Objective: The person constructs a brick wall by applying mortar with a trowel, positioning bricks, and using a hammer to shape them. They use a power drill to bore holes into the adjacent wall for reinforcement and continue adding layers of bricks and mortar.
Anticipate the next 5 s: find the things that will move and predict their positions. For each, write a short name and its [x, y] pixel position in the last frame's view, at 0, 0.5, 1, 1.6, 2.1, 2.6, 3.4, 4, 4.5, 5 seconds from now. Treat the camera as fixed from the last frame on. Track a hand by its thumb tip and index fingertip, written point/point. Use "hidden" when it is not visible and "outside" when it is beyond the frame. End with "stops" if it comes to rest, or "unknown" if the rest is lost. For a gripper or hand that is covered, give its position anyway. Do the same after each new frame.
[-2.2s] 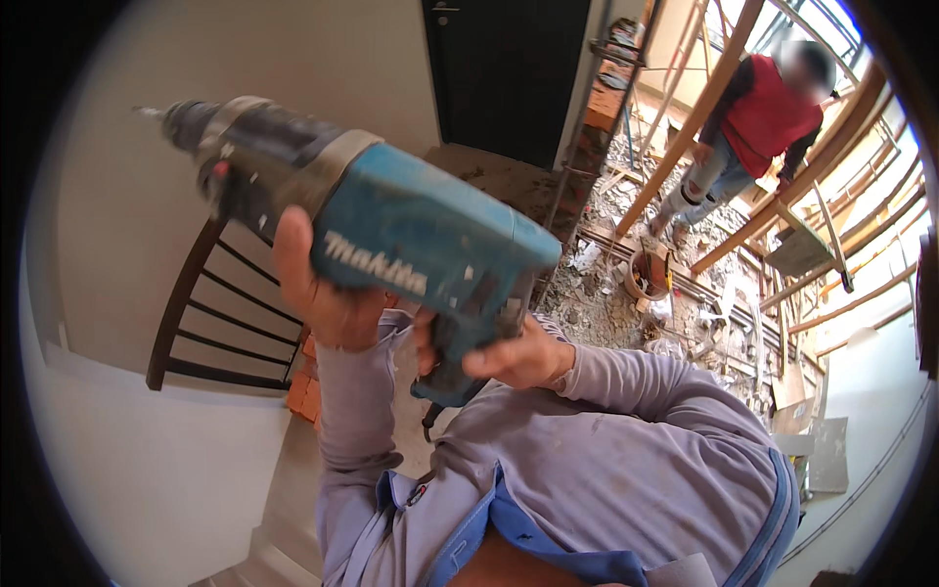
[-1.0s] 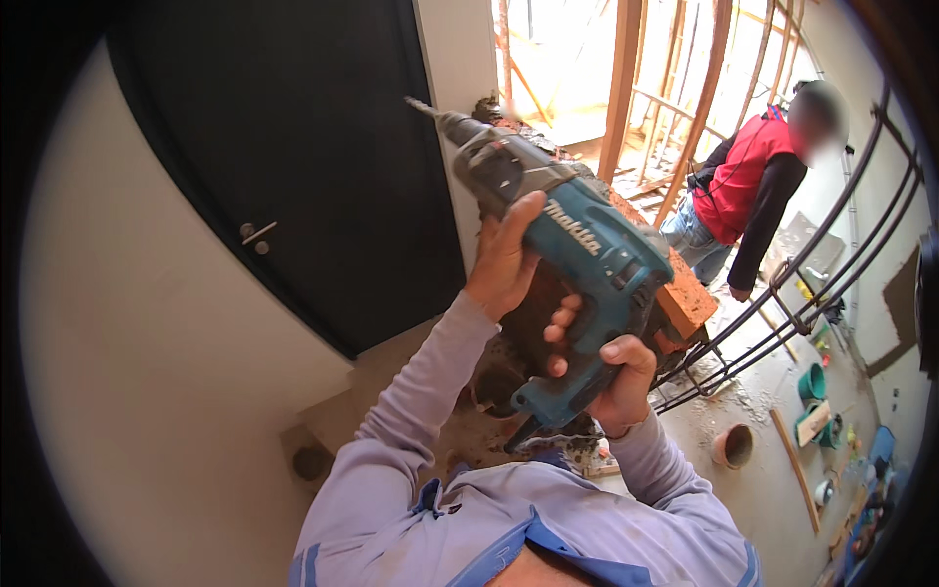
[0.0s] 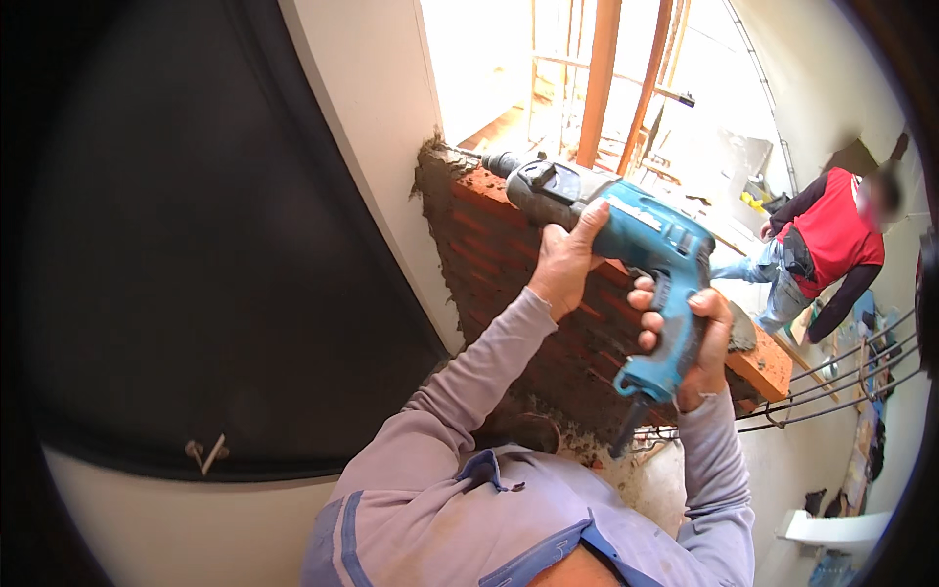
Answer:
teal Makita power drill: [624, 223] [596, 211] [598, 209] [596, 204] [591, 202] [596, 201] [590, 201] [587, 204] [584, 197] [573, 187]
left hand: [605, 206]/[605, 213] [599, 210]/[591, 223] [595, 206]/[599, 217] [587, 196]/[594, 216] [584, 200]/[599, 211] [585, 199]/[598, 210] [581, 199]/[590, 215] [578, 195]/[572, 222] [571, 192]/[586, 203] [566, 189]/[577, 205]
right hand: [699, 300]/[648, 279] [693, 304]/[639, 284] [697, 291]/[641, 276] [685, 275]/[649, 276] [683, 282]/[641, 273] [688, 287]/[649, 277] [680, 281]/[641, 273] [668, 276]/[638, 275] [673, 268]/[635, 260] [656, 253]/[625, 247]

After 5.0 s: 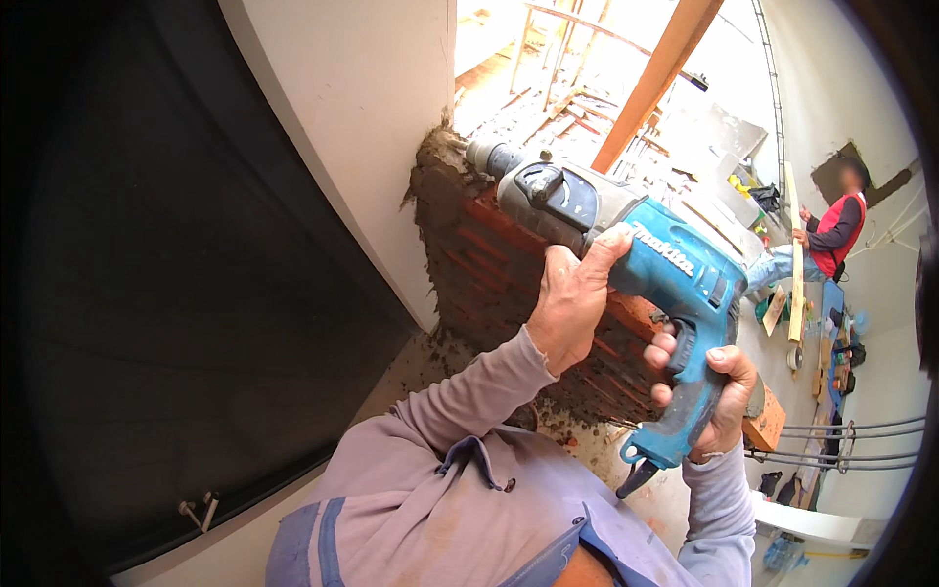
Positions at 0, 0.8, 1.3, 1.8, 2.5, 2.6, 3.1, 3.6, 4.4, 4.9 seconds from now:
teal Makita power drill: [628, 235] [653, 242] [769, 466] outside [763, 580] [775, 545] [820, 442] [753, 365] [743, 396] [796, 357]
left hand: [619, 237]/[621, 248] [639, 248]/[642, 251] [729, 430]/[724, 398] outside [780, 557]/[771, 569] [780, 520]/[773, 536] [811, 423]/[807, 425] [702, 494]/[683, 493] [727, 414]/[716, 404] [772, 421]/[770, 406]
right hand: [715, 354]/[678, 327] [731, 372]/[681, 330] [663, 554]/[689, 508] outside outside outside/[724, 580] [805, 465]/[796, 444] [744, 386]/[744, 358] [739, 417]/[730, 391] [791, 361]/[774, 360]

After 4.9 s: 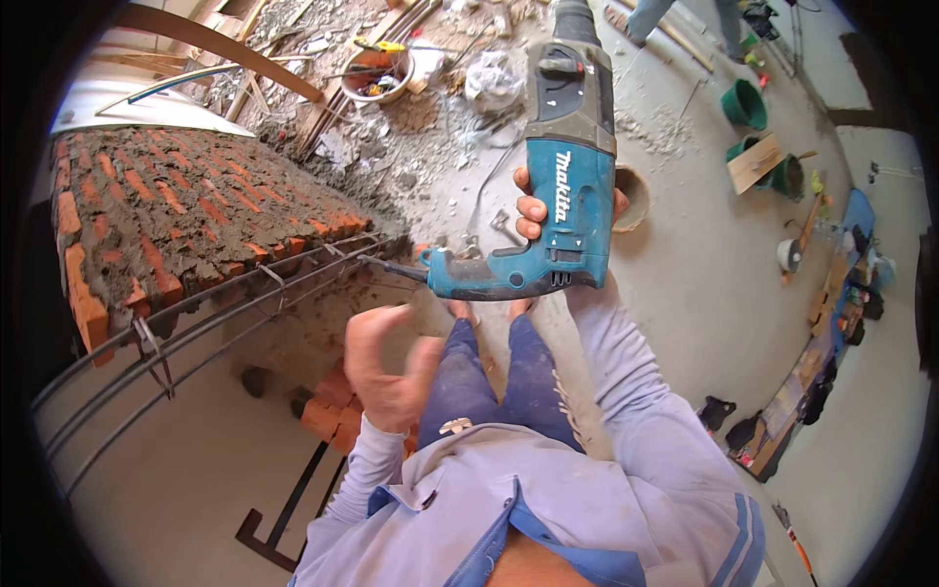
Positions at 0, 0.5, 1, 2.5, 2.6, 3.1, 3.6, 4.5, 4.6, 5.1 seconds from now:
teal Makita power drill: [569, 169] [656, 281] [751, 401] [511, 182] stops
short steel rod: hidden hidden hidden hidden hidden [565, 313] [465, 302] [429, 364] [427, 366] [469, 385]
wooden-handled ball-peen hammer: [450, 263] [450, 263] [450, 263] [450, 263] [450, 263] [450, 263] [450, 263] [450, 263] [446, 263] [577, 273]
left hand: [433, 342]/[404, 297] [520, 324]/[547, 304] [583, 457]/[653, 375] [525, 185]/[512, 165] [522, 185]/[510, 165] [526, 181]/[515, 162] [482, 308]/[489, 316] [425, 371]/[429, 382] [426, 373]/[430, 383] [470, 389]/[481, 394]
right hand: [623, 195]/[523, 174] [702, 286]/[611, 209] [754, 399]/[692, 308] [577, 294]/[577, 291] [570, 299]/[571, 296] [569, 322]/[568, 319] [497, 327]/[492, 329] [467, 255]/[462, 265] [463, 253]/[464, 263] [581, 251]/[594, 255]

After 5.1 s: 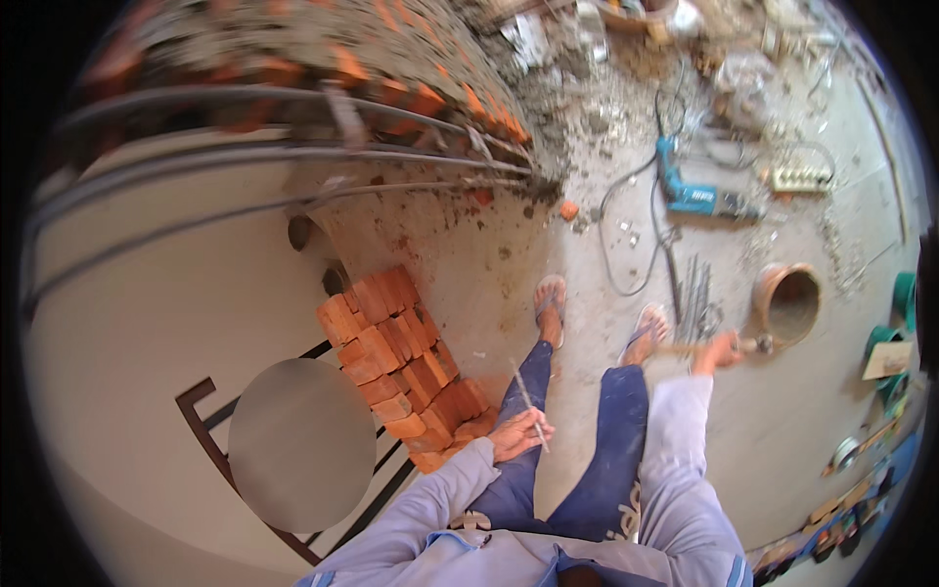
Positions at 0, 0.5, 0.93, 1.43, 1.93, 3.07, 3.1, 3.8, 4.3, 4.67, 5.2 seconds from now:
short steel rod: [530, 405] [399, 393] [281, 388] [196, 263] hidden hidden hidden hidden hidden hidden hidden
wooden-handled ball-peen hammer: [712, 348] [746, 447] [565, 435] [404, 324] [277, 216] hidden hidden hidden hidden hidden hidden
left hand: [528, 410]/[536, 423] [393, 384]/[410, 380] [264, 388]/[291, 380] [195, 271]/[196, 267] unknown
right hand: [724, 323]/[729, 334] [731, 431]/[737, 434] [590, 434]/[602, 434] [507, 344]/[525, 340] [320, 218]/[344, 213] unknown

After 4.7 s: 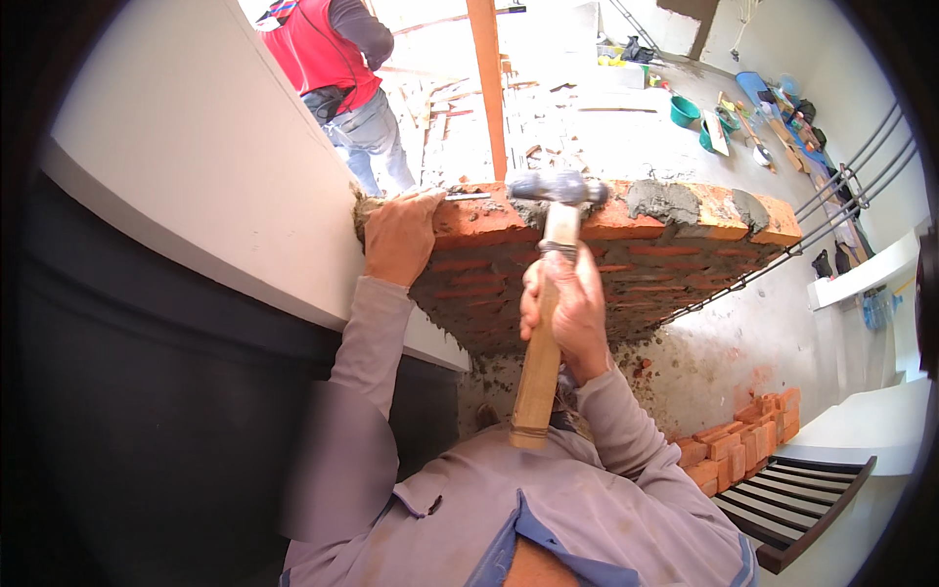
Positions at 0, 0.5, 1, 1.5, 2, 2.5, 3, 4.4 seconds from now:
wooden-handled ball-peen hammer: [549, 301] [550, 296] [524, 300] [536, 301] [535, 302] [520, 304] [533, 302] [525, 302]
left hand: [431, 205]/[441, 194] [436, 220]/[433, 189] [435, 217]/[429, 191] stops
right hand: [558, 250]/[549, 247] [560, 254]/[552, 250] [530, 253]/[525, 253] [550, 258]/[543, 254] [545, 259]/[538, 252] [532, 259]/[523, 256] [540, 260]/[534, 256] [526, 260]/[523, 261]

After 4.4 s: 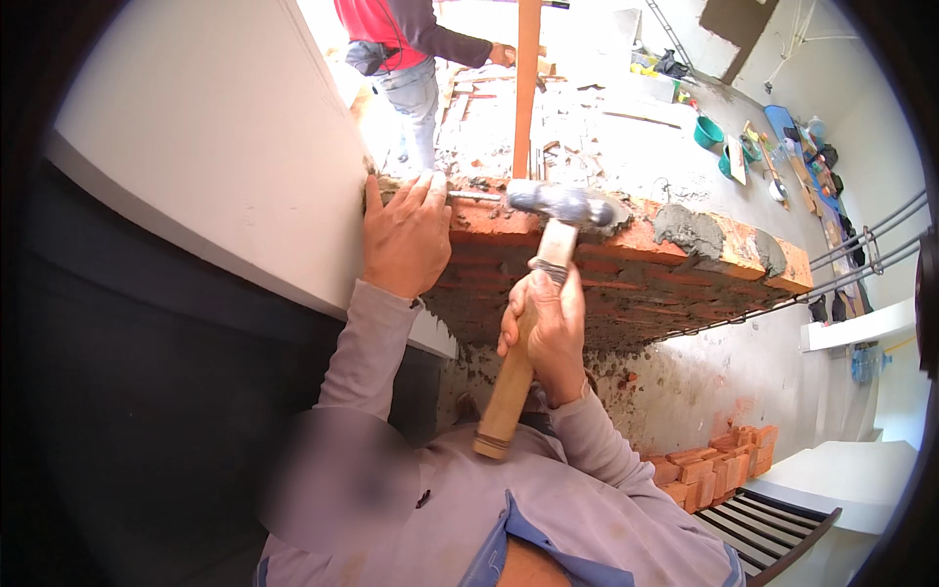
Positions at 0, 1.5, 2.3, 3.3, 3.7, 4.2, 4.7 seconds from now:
wooden-handled ball-peen hammer: [534, 311] [588, 426] [675, 511] [694, 480] stops
wooden-handled mason's trowel: hidden hidden [609, 415] [595, 404] [596, 407] [597, 421] [587, 406]
left hand: [446, 205]/[440, 176] [435, 192]/[423, 167] [479, 495]/[473, 472] [486, 475]/[484, 459] [484, 481]/[478, 464] stops
right hand: [544, 269]/[540, 269] [572, 446]/[586, 435] [651, 519]/[658, 519] [571, 415]/[571, 418] [573, 426]/[576, 429] [570, 429]/[571, 431] [564, 424]/[555, 423]

